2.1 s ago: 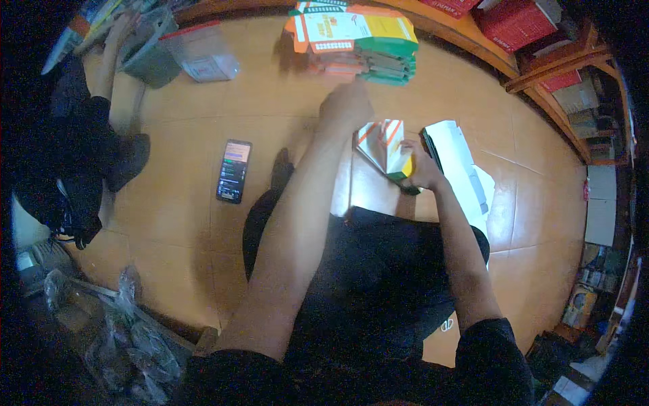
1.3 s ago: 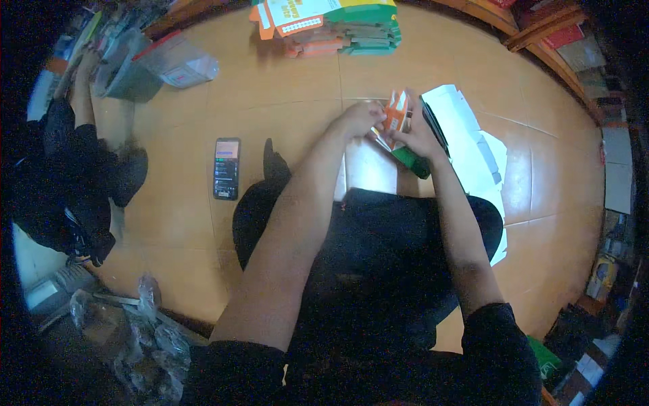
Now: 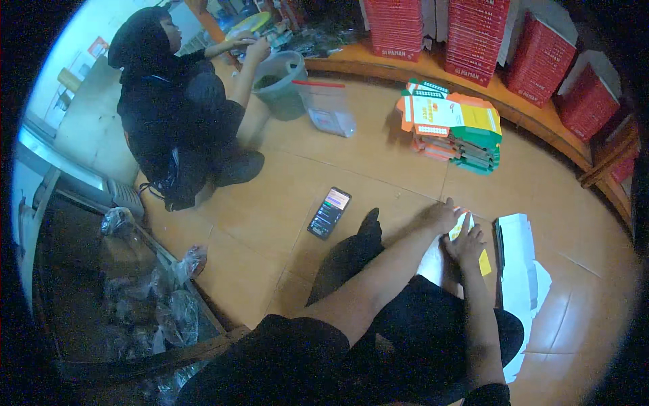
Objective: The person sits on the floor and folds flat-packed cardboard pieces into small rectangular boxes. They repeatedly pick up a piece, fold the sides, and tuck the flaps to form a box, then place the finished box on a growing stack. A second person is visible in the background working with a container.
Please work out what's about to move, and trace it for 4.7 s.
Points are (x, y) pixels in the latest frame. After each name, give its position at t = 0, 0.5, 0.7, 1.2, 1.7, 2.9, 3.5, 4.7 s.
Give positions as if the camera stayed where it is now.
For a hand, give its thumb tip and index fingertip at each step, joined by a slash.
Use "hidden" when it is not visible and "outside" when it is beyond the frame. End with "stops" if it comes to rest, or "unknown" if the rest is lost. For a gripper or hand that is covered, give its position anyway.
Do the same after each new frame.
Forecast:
yellow, white and green cardboard box: (465, 231) (453, 229) (468, 226) (466, 228) (465, 217) (472, 216) (462, 220) (519, 200)
yellow, white and green cardboard box: (517, 264) (517, 264) (517, 264) (517, 264) (517, 264) (533, 274) (517, 266) (519, 234)
left hand: (459, 212)/(448, 204) (437, 228)/(440, 206) (456, 222)/(464, 204) (457, 225)/(467, 206) (463, 188)/(466, 180) (486, 223)/(490, 217) (459, 222)/(461, 212) (494, 229)/(505, 220)
right hand: (447, 236)/(472, 212) (437, 235)/(462, 215) (446, 231)/(469, 216) (441, 245)/(459, 229) (499, 235)/(504, 236) (517, 258)/(517, 259) (507, 249)/(510, 243) (535, 234)/(518, 217)

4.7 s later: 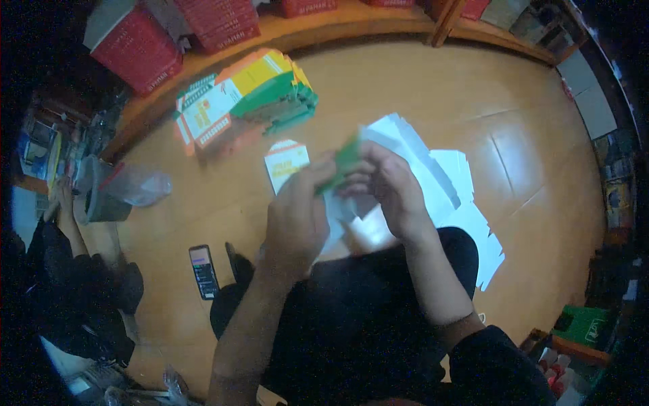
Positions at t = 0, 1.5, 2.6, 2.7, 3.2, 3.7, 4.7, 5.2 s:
yellow, white and green cardboard box: (343, 188) (347, 197) (331, 205) (330, 225) (278, 169) (302, 185) (277, 186) (384, 178)
left hand: (322, 191)/(327, 171) (334, 203)/(330, 189) (283, 174)/(260, 165) (266, 173)/(252, 172) (286, 203)/(277, 175) (302, 195)/(302, 181) (313, 195)/(303, 174) (392, 306)/(392, 301)
right hand: (375, 161)/(342, 154) (342, 192)/(338, 169) (378, 150)/(373, 144) (376, 154)/(369, 146) (320, 234)/(316, 220) (353, 195)/(345, 188) (322, 200)/(325, 185) (414, 140)/(405, 137)

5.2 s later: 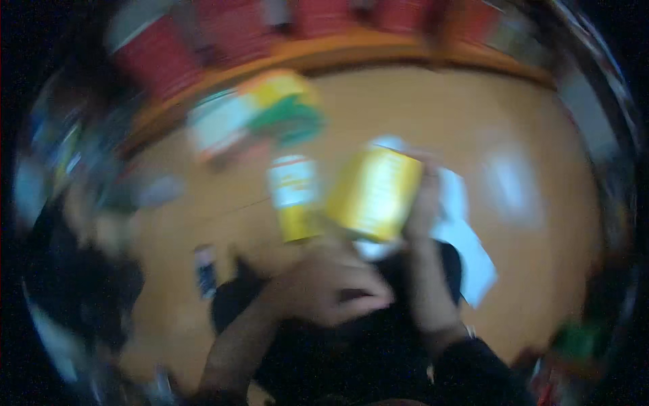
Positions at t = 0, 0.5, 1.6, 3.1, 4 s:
yellow, white and green cardboard box: (375, 195) (337, 146) (376, 193) (354, 186) (267, 214)
left hand: (378, 302)/(378, 297) (337, 204)/(321, 170) (320, 195)/(322, 183) (291, 182)/(280, 177) (301, 191)/(298, 183)
right hand: (404, 164)/(396, 162) (336, 211)/(337, 179) (346, 186)/(342, 178) (360, 181)/(361, 180) (319, 207)/(320, 194)

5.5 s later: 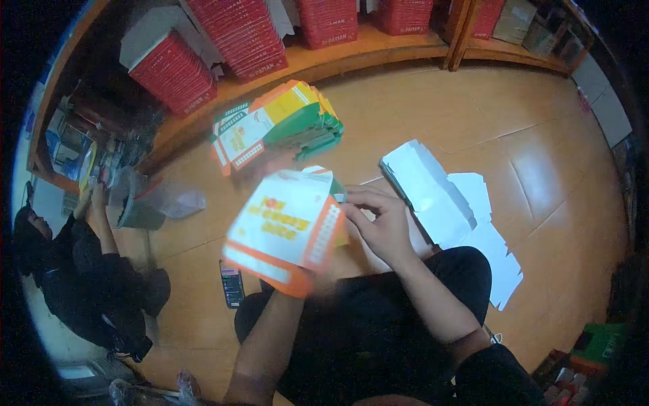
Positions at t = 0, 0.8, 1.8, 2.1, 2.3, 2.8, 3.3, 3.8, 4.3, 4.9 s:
yellow, white and green cardboard box: (287, 228) (349, 211) (346, 199) (351, 206) (355, 213) (357, 216) (352, 220) (335, 206) (338, 217) (315, 206)
left hand: (331, 210)/(328, 196) (307, 198)/(301, 199) (333, 210)/(331, 208) (333, 217)/(329, 210) (334, 214)/(332, 208) (342, 214)/(340, 208) (347, 212)/(343, 200) (336, 206)/(336, 194) (308, 197)/(293, 192) (331, 199)/(321, 192)
right hand: (345, 210)/(345, 200) (361, 200)/(363, 193) (370, 189)/(368, 184) (356, 201)/(352, 198) (350, 206)/(349, 205) (351, 208)/(353, 194) (353, 207)/(350, 191) (350, 207)/(339, 191) (372, 182)/(376, 179) (347, 206)/(350, 200)

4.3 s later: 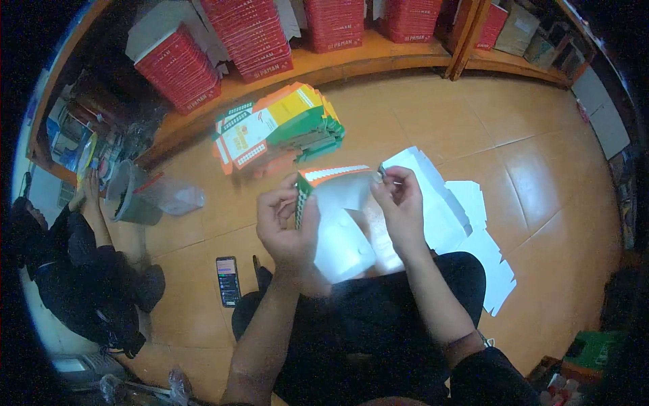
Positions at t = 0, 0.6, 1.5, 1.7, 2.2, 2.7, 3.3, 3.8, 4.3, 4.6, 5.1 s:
yellow, white and green cardboard box: (340, 218) (321, 206) (316, 195) (314, 193) (323, 211) (352, 223) (336, 278) (284, 235) (329, 203) (333, 191) (350, 271)
left hand: (311, 198)/(297, 193) (334, 200)/(324, 194) (338, 204)/(339, 203) (335, 204)/(336, 202) (338, 212)/(343, 206) (388, 237)/(381, 209) (352, 198)/(348, 201) (270, 173)/(278, 193) (304, 180)/(317, 197) (344, 197)/(343, 193) (373, 232)/(374, 208)
right hand: (373, 186)/(377, 183) (349, 208)/(352, 202) (347, 214)/(347, 203) (350, 211)/(350, 200) (350, 218)/(356, 204) (397, 182)/(388, 169) (385, 184)/(386, 199) (407, 191)/(366, 168) (412, 177)/(407, 159) (413, 167)/(389, 164) (380, 211)/(377, 187)

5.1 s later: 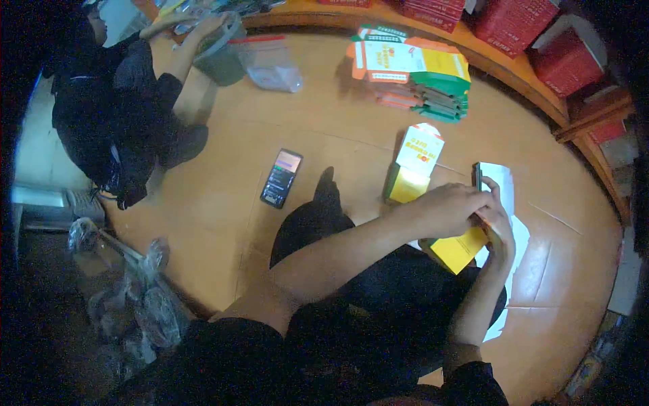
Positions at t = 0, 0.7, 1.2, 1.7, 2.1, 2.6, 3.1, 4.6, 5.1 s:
yellow, white and green cardboard box: (461, 239) (395, 166) (371, 156) (381, 156) (399, 160) (451, 176) (431, 142) stops
yellow, white and green cardboard box: (497, 188) (497, 188) (497, 188) (497, 188) (497, 188) (497, 188) (488, 216) (479, 167) (507, 170)
left hand: (472, 216)/(486, 198) (440, 139)/(436, 127) (410, 109)/(396, 86) (406, 104)/(389, 78) (408, 108)/(395, 83) (409, 119)/(402, 95) (430, 149)/(425, 122) (482, 187)/(497, 171) (491, 188)/(492, 175)
right hand: (478, 202)/(481, 181) (419, 176)/(492, 140) (398, 178)/(454, 167) (412, 180)/(443, 164) (389, 180)/(424, 164) (395, 171)/(418, 150) (477, 196)/(482, 200) (531, 187)/(529, 179) (500, 186)/(500, 174)

